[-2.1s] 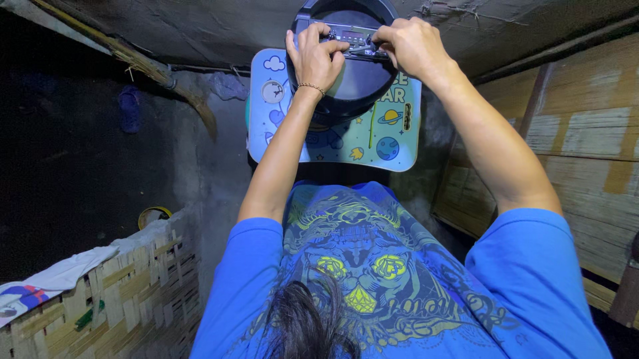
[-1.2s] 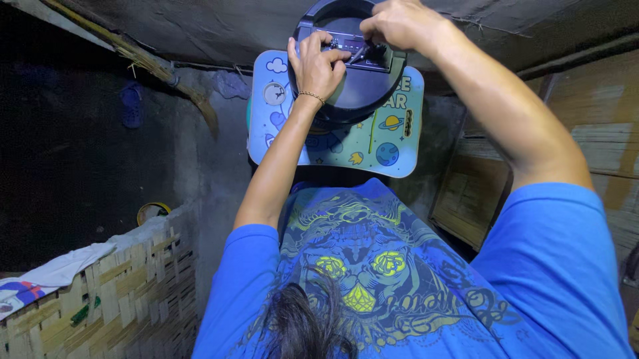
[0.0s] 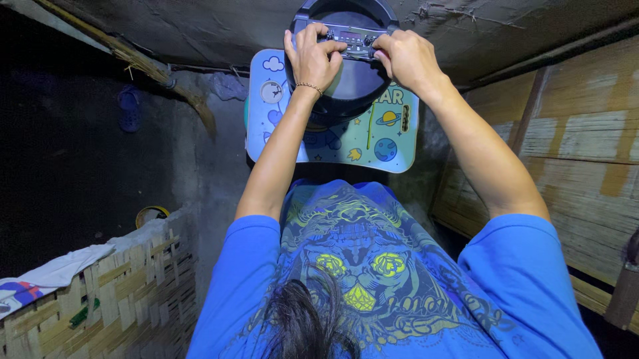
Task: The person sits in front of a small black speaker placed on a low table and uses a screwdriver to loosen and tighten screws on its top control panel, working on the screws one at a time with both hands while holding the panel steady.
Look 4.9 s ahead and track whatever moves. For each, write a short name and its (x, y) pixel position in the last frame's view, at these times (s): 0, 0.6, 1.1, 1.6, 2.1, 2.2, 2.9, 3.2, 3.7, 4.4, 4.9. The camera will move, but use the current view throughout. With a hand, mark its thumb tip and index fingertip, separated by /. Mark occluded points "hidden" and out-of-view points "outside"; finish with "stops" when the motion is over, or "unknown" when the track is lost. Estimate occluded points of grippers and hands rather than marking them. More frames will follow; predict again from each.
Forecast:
black-handled screwdriver: (371, 52) (372, 47) (362, 40) (374, 61) (369, 59) (370, 60) (364, 64) (362, 64) (363, 61) (365, 58) (368, 45)
right hand: (377, 53)/(378, 45) (375, 51)/(374, 42) (365, 29)/(355, 29) (379, 62)/(378, 53) (369, 59)/(367, 50) (370, 57)/(368, 52) (362, 71)/(369, 62) (358, 70)/(365, 60) (339, 66)/(348, 58) (375, 61)/(366, 55) (385, 43)/(374, 42)

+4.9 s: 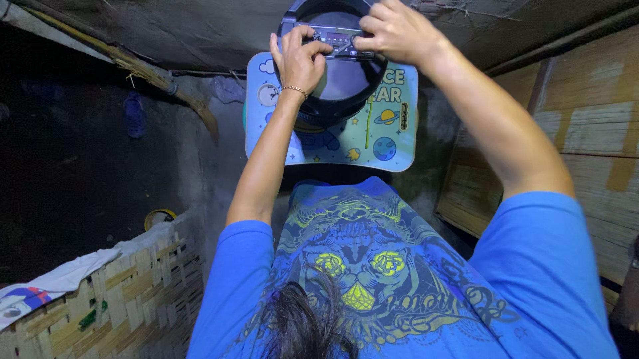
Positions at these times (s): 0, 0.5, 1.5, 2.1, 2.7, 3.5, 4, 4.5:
black-handled screwdriver: (355, 43) (370, 62) (364, 65) (359, 48) (361, 35) (352, 71) (339, 50) (345, 49)
right hand: (372, 40)/(361, 40) (359, 66)/(361, 52) (358, 66)/(358, 55) (366, 52)/(361, 42) (369, 36)/(360, 26) (345, 78)/(350, 62) (331, 49)/(343, 43) (338, 42)/(344, 41)

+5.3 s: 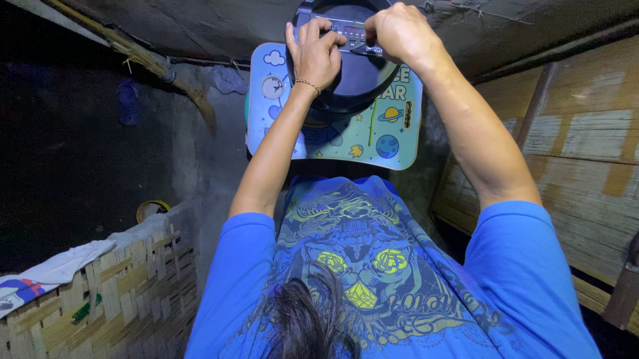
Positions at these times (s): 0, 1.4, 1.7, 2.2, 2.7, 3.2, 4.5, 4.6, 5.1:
black-handled screwdriver: (366, 43) (377, 46) (377, 44) (373, 41) (368, 37) (377, 56) (357, 54) (357, 52) (367, 36)
right hand: (379, 37)/(367, 31) (381, 47)/(381, 38) (381, 42)/(382, 36) (376, 37)/(375, 29) (370, 24)/(359, 20) (382, 58)/(384, 53) (359, 67)/(366, 65) (364, 63)/(367, 60) (374, 27)/(356, 30)

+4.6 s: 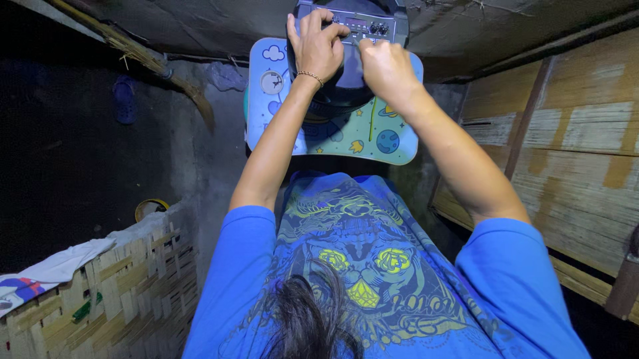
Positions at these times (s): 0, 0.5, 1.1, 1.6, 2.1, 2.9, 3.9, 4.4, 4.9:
black-handled screwdriver: (357, 44) (367, 27) (379, 38) (369, 39) (363, 39) (352, 39) (400, 35) (401, 33) (402, 40)
left hand: (337, 39)/(345, 34) (337, 37)/(345, 31) (337, 38)/(347, 36) (337, 34)/(342, 31) (337, 34)/(343, 32) (337, 40)/(342, 35) (349, 45)/(346, 36) (351, 33)/(347, 29) (345, 21)/(351, 17)
right hand: (365, 55)/(367, 51) (375, 17)/(357, 21) (382, 35)/(388, 29) (371, 44)/(379, 37) (356, 39)/(356, 38) (363, 33)/(360, 32) (404, 35)/(404, 24) (403, 33)/(401, 24) (401, 46)/(407, 28)

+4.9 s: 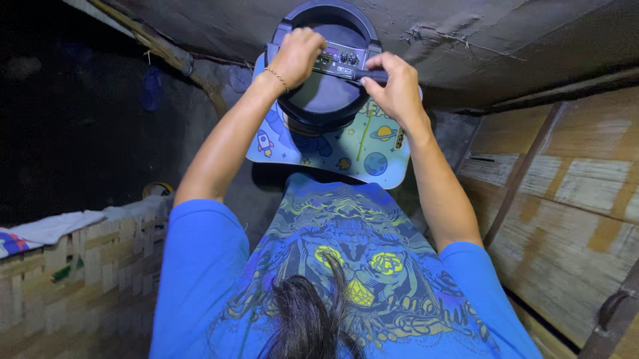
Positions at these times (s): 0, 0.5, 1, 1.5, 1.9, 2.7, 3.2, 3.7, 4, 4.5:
black-handled screwdriver: (365, 75) (352, 54) (344, 50) (341, 42) (331, 37) (329, 41) (318, 37) (307, 32) (307, 37) (308, 48)
left hand: (320, 50)/(325, 47) (315, 75)/(313, 62) (318, 81)/(315, 67) (323, 66)/(324, 62) (324, 67)/(321, 63) (313, 54)/(322, 50) (316, 56)/(318, 53) (315, 59)/(319, 55) stops
right hand: (365, 80)/(370, 65) (356, 36)/(373, 25) (345, 25)/(364, 20) (333, 22)/(353, 17) (314, 17)/(326, 8) (313, 17)/(326, 13) unknown

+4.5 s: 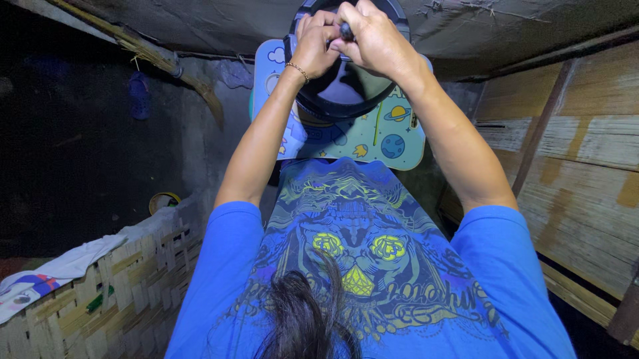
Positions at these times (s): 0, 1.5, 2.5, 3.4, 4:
black-handled screwdriver: (345, 31) (365, 37) (359, 57) (365, 56) (375, 48)
left hand: (344, 44)/(344, 39) (339, 48)/(348, 47) (341, 52)/(350, 49) (341, 56)/(350, 54) (339, 52)/(349, 47)
right hand: (334, 46)/(344, 23) (352, 44)/(368, 26) (346, 63)/(363, 45) (365, 68)/(377, 60) (383, 45)/(381, 40)

